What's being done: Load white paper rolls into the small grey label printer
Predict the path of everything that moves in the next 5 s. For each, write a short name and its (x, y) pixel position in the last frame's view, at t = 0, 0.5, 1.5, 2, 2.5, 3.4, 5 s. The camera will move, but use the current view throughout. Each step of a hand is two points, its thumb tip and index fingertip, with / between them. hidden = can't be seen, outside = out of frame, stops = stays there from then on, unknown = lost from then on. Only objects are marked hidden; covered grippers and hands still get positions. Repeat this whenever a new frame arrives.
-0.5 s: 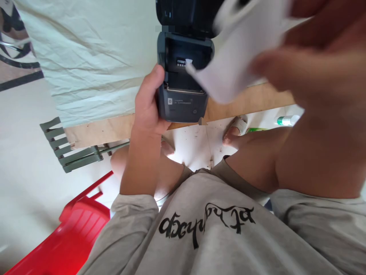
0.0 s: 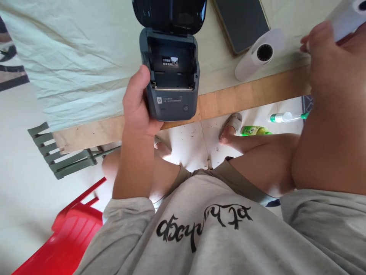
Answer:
small grey label printer: (170, 67) (172, 63) (171, 65) (172, 65) (169, 70) (174, 63) (174, 76)
thin white paper roll with wide black core: (255, 60) (255, 60) (234, 80) (235, 77) (196, 25) (180, 86) (177, 105)
left hand: (144, 64)/(168, 62) (142, 62)/(170, 55) (144, 66)/(170, 62) (144, 62)/(168, 60) (151, 67)/(164, 60) (178, 99)/(160, 54) (141, 65)/(163, 64)

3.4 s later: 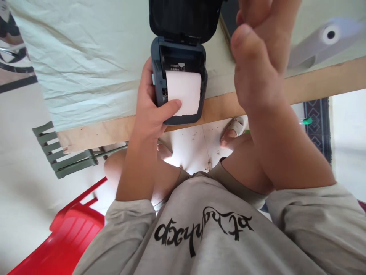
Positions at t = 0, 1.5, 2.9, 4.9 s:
small grey label printer: (180, 69) (179, 81) (176, 63) (179, 67)
thick white paper roll with narrow core: (315, 46) (315, 46) (315, 46) (316, 30)
thin white paper roll with wide black core: (184, 91) (181, 108) (189, 80) (222, 60)
left hand: (182, 103)/(166, 60) (147, 70)/(168, 69) (156, 77)/(171, 76) (160, 75)/(179, 59)

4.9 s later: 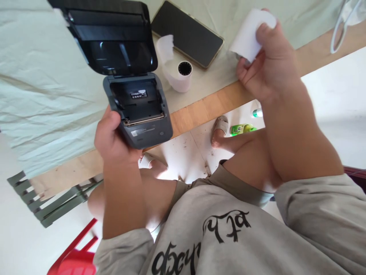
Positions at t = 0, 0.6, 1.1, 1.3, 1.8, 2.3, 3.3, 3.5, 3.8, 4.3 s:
small grey label printer: (132, 95) (135, 97) (137, 94) (131, 92) (127, 97) (138, 103) (136, 114) (137, 113) (140, 113) (140, 110)
thick white paper roll with narrow core: (253, 35) (254, 45) (177, 76) (108, 104) (127, 113) (140, 122) (138, 145) (139, 144) (143, 141) (141, 139)
left hand: (113, 107)/(129, 88) (111, 104)/(117, 78) (112, 107)/(130, 97) (111, 109)/(127, 98) (104, 111)/(126, 101) (145, 128)/(123, 88) (130, 120)/(130, 106) (130, 123)/(125, 99) (104, 105)/(128, 98) (106, 102)/(127, 96)
right hand: (258, 26)/(257, 16) (251, 37)/(242, 29) unknown

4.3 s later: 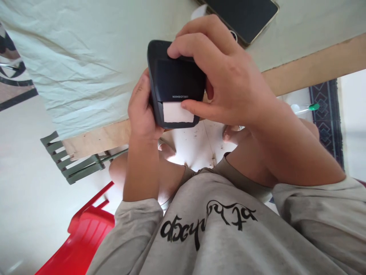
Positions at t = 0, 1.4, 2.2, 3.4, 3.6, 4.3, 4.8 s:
small grey label printer: (176, 82) (175, 74) (178, 70) (175, 71) (175, 70) (177, 71) (167, 73)
thick white paper roll with narrow core: (178, 112) hidden (343, 20) (326, 18) stops
thin white paper roll with wide black core: (233, 36) (233, 36) (233, 36) (233, 53) (235, 53) (202, 67) (171, 80)
left hand: (143, 68)/(165, 65) (153, 75)/(166, 71) (156, 73)/(170, 68) (154, 70)/(168, 68) (154, 70)/(168, 70) (155, 71)/(168, 74) (145, 77)/(168, 75)

